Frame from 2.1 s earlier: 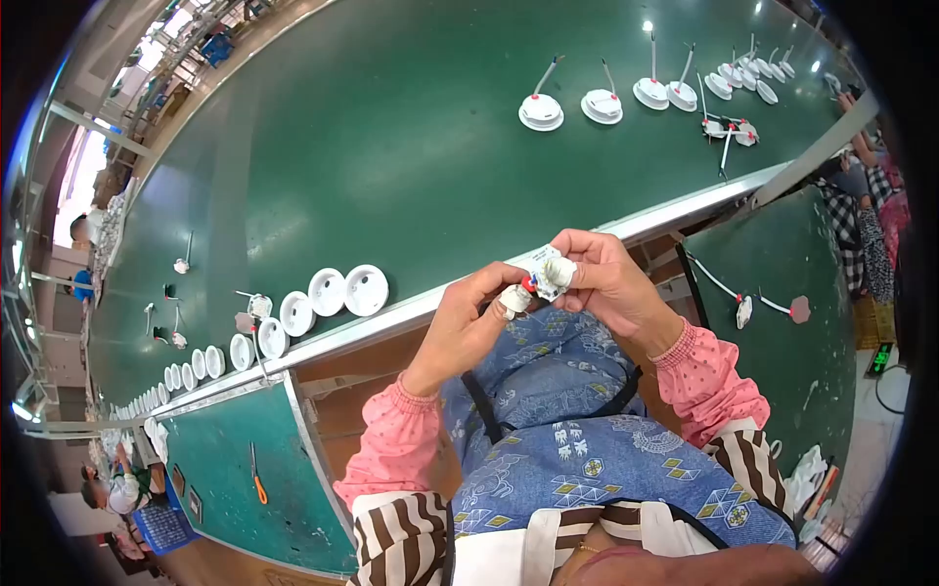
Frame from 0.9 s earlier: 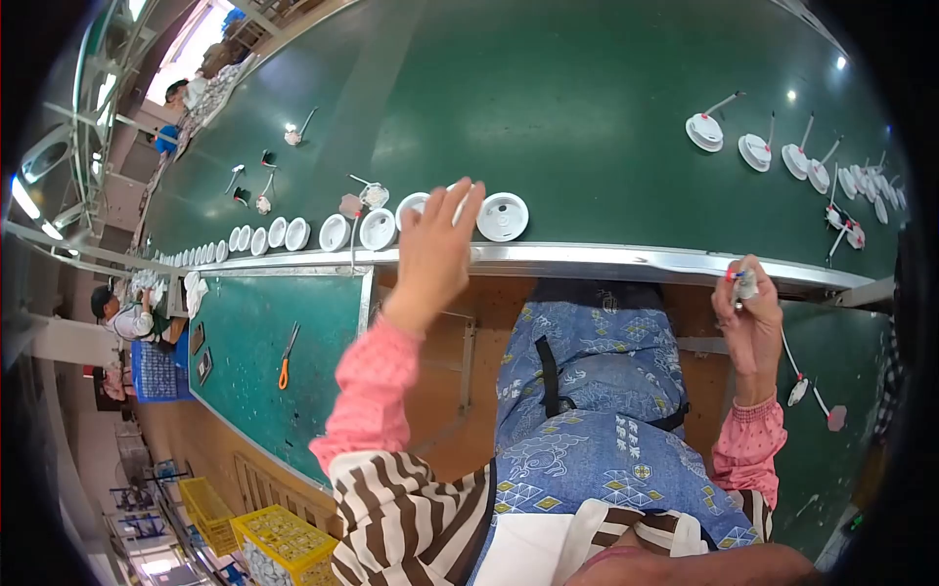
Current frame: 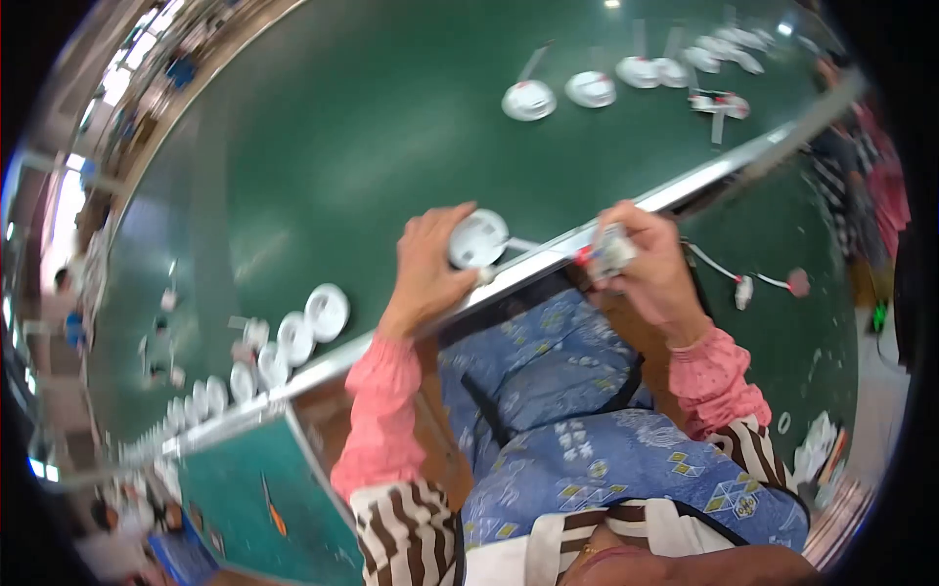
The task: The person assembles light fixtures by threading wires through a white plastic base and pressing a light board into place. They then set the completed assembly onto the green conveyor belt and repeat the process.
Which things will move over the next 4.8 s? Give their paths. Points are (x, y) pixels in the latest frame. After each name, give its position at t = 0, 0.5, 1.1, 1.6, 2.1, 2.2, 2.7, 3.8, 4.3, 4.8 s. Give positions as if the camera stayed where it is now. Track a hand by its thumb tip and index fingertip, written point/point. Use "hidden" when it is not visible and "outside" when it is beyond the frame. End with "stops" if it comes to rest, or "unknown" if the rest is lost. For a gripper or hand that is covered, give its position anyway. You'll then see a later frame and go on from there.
LED light board with white wire: (607, 252) (654, 264) (644, 325) (599, 299) (563, 320) (564, 322) (558, 325) (598, 347) (594, 370) hidden
round white plastic base: (478, 239) (494, 262) (523, 291) (539, 299) (549, 311) (551, 313) (558, 314) (590, 346) (586, 370) (577, 368)
left hand: (480, 274)/(470, 208) (507, 297)/(478, 226) (530, 339)/(516, 251) (536, 344)/(531, 259) (551, 353)/(547, 270) (555, 353)/(553, 272) (562, 340)/(563, 276) (573, 367)/(567, 366) (543, 392)/(563, 385) (540, 400)/(559, 388)
right hand: (603, 247)/(595, 233) (657, 265)/(642, 263) (638, 337)/(632, 326) (612, 304)/(597, 296) (581, 321)/(568, 307) (581, 321)/(570, 308) (576, 326)/(574, 316) (618, 354)/(602, 317) (581, 398)/(558, 366) (567, 410)/(548, 364)

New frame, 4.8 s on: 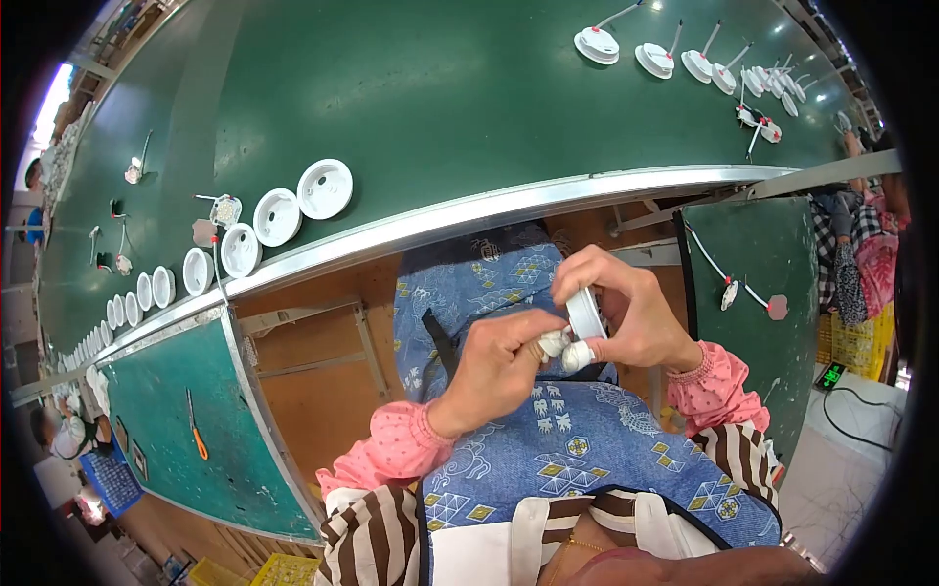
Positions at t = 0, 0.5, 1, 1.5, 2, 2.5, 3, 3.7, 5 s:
LED light board with white wire: hidden hidden hidden (556, 278) (530, 284) (533, 294) (535, 284) (529, 300) hidden
round white plastic base: (585, 314) (572, 294) (549, 271) (550, 279) (528, 279) (532, 293) (534, 282) (530, 298) (526, 30)
left hand: (537, 342)/(562, 332) (540, 319)/(557, 312) (530, 303)/(548, 296) (515, 306)/(530, 289) (529, 311)/(517, 259) (528, 295)/(527, 272) (515, 287)/(512, 250) (512, 298)/(518, 271) (554, 69)/(554, 27)
right hand: (571, 357)/(564, 299) (565, 328)/(544, 269) (539, 257)/(533, 265) (529, 307)/(523, 247) (566, 319)/(557, 249) (551, 289)/(545, 266) (550, 273)/(550, 262) (537, 286)/(535, 275) (601, 250)/(595, 234)

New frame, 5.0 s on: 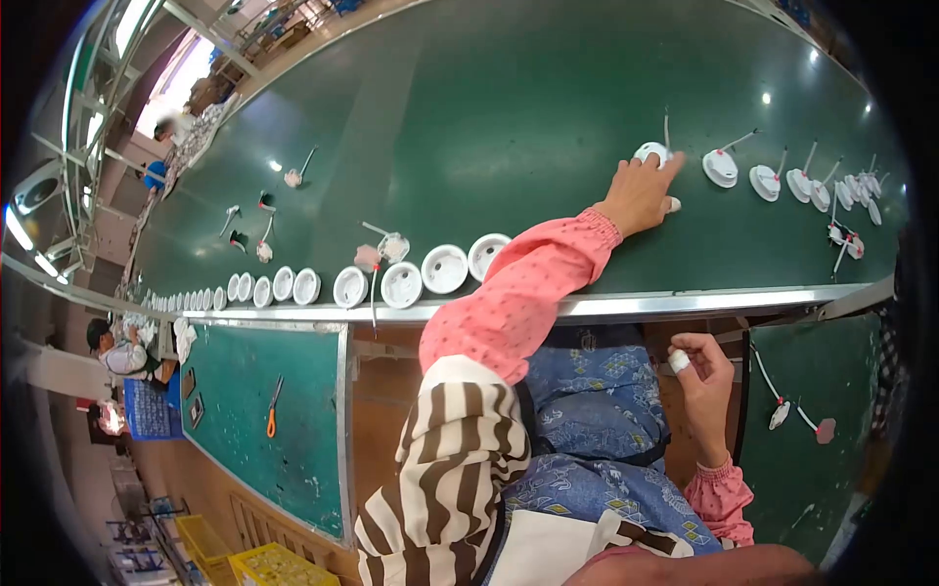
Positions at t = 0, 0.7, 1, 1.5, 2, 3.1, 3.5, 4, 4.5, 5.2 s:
round white plastic base: (651, 157) (680, 168) stops
round white plastic base: (489, 256) (513, 253) (643, 253) (759, 263) (834, 274) stops
round white plastic base: (445, 268) (447, 273) (580, 264) (805, 248) (816, 249) stops
round white plastic base: (401, 284) (407, 284) (541, 273) (788, 252) stops
round white plastic base: (351, 287) (351, 287) (351, 287) (351, 287) (373, 284) (610, 267) (763, 236) stops
LED light board with white wire: (367, 256) (367, 256) (367, 256) (367, 256) (367, 256) (497, 146) (798, 269) (694, 345) (674, 380) (632, 382)
left hand: (669, 198)/(672, 160) (411, 306)/(386, 257) (534, 296)/(524, 239) (750, 282)/(760, 230) (391, 305)/(366, 252) (616, 294)/(600, 242) (735, 259)/(736, 217) (659, 351)/(663, 351) (626, 382)/(639, 377) (511, 401)/(529, 394)
right hand: (677, 356)/(676, 342) (459, 298)/(432, 255) (579, 291)/(565, 247) (799, 275)/(806, 226) (671, 273)/(650, 238) (527, 146)/(523, 146) (801, 285)/(797, 265) (714, 331)/(700, 309) (675, 376)/(661, 372) (642, 373)/(638, 363)

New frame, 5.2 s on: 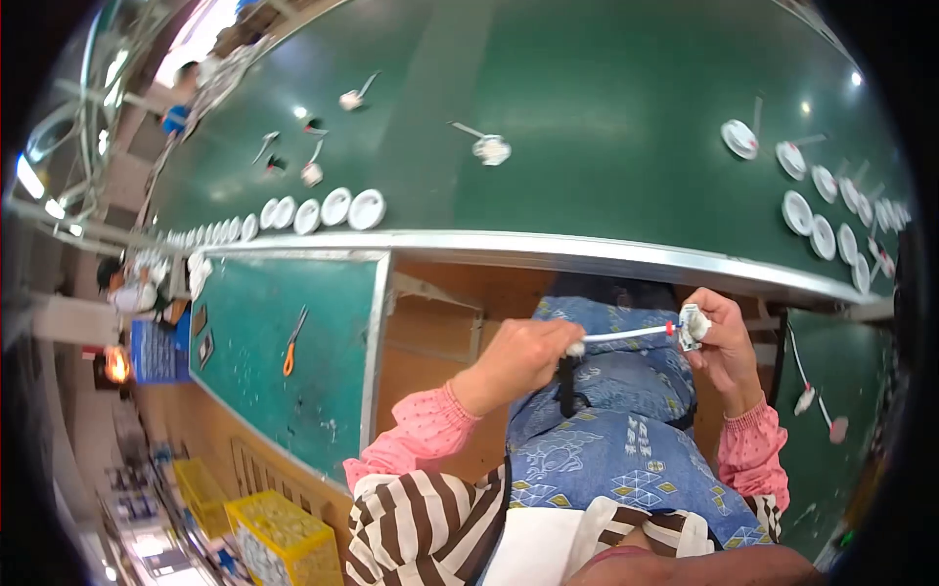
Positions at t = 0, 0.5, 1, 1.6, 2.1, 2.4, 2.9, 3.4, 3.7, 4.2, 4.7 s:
round white plastic base: (367, 209) (373, 204) (580, 189) (636, 196) (652, 228) (663, 246) (677, 281) (682, 291) (693, 297) (692, 309) (676, 349)
LED light board with white wire: (691, 327) (712, 292) (753, 305) (764, 279) (721, 279) (715, 270) (690, 283) (697, 295) (701, 302) (703, 312) (690, 346)
left hand: (555, 341)/(576, 334) (373, 219)/(368, 182) (596, 209)/(571, 166) (628, 222)/(639, 166) (640, 255)/(656, 191) (654, 273)/(669, 208) (669, 301)/(686, 240) (674, 316)/(698, 254) (673, 327)/(681, 239) (665, 319)/(667, 318) (646, 343)/(655, 346)
right hand: (693, 324)/(689, 313) (718, 290)/(709, 281) (753, 303)/(743, 294) (766, 279)/(761, 272) (717, 285)/(715, 273) (717, 278)/(718, 265) (689, 291)/(694, 274) unknown

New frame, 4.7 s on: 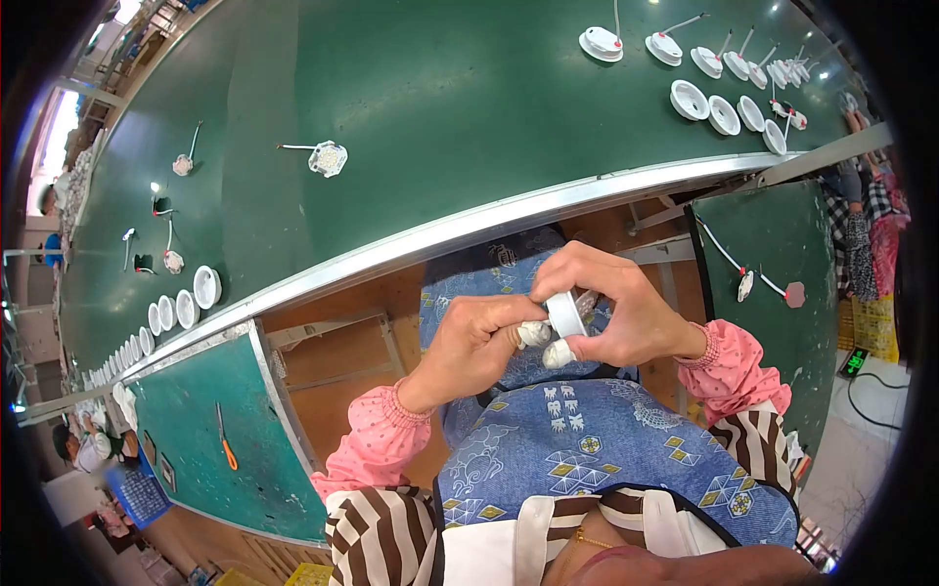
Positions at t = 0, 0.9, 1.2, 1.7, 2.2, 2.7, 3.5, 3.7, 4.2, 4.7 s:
round white plastic base: (568, 314) (559, 302) (559, 307) (552, 272) (541, 268) (544, 286) (543, 293) (540, 301) (544, 284) (557, 276)
LED light board with white wire: (582, 308) (569, 307) (564, 306) (556, 273) (543, 269) (544, 286) (542, 293) (540, 299) (544, 282) (553, 273)
left hand: (530, 321)/(542, 320) (533, 327)/(545, 325) (514, 324)/(526, 302) (539, 311)/(530, 262) (534, 295)/(523, 252) (534, 291)/(535, 263) (521, 298)/(519, 258) (525, 301)/(524, 262) (527, 284)/(529, 249) (533, 296)/(538, 251)
right hand: (565, 343)/(543, 298) (554, 338)/(535, 287) (550, 337)/(546, 276) (601, 280)/(597, 249) (567, 263)/(574, 258) (564, 277)/(554, 251) (553, 280)/(544, 259) (552, 284)/(543, 268) (556, 267)/(548, 255) (566, 260)/(557, 248)

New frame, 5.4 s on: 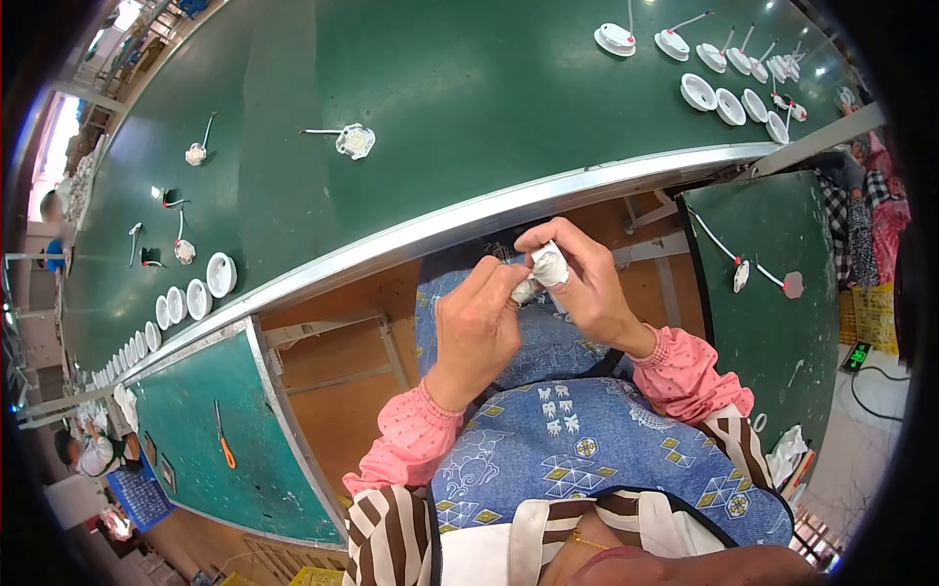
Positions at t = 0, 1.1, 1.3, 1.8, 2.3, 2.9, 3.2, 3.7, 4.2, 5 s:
round white plastic base: (546, 265) (500, 272) (500, 269) (504, 269) (548, 288) (521, 282) (526, 267) (560, 213) (504, 24) (504, 24)
LED light board with white wire: (355, 141) (355, 141) (355, 141) (355, 141) (355, 141) (355, 141) (355, 141) (355, 141) (355, 141) (474, 202)
left hand: (510, 286)/(526, 270) (487, 269)/(478, 236) (484, 262)/(479, 233) (485, 262)/(475, 233) (512, 311)/(499, 238) (489, 259)/(502, 245) (504, 270)/(511, 261) (531, 183)/(538, 175) (469, 64)/(472, 35) (438, 228)/(443, 212)
right hand: (535, 272)/(530, 250) (518, 259)/(505, 236) (511, 254)/(501, 238) (513, 253)/(503, 234) (556, 260)/(549, 258) (522, 327)/(503, 229) (513, 302)/(511, 233) (597, 233)/(539, 163) (621, 187)/(592, 175) (484, 212)/(465, 189)

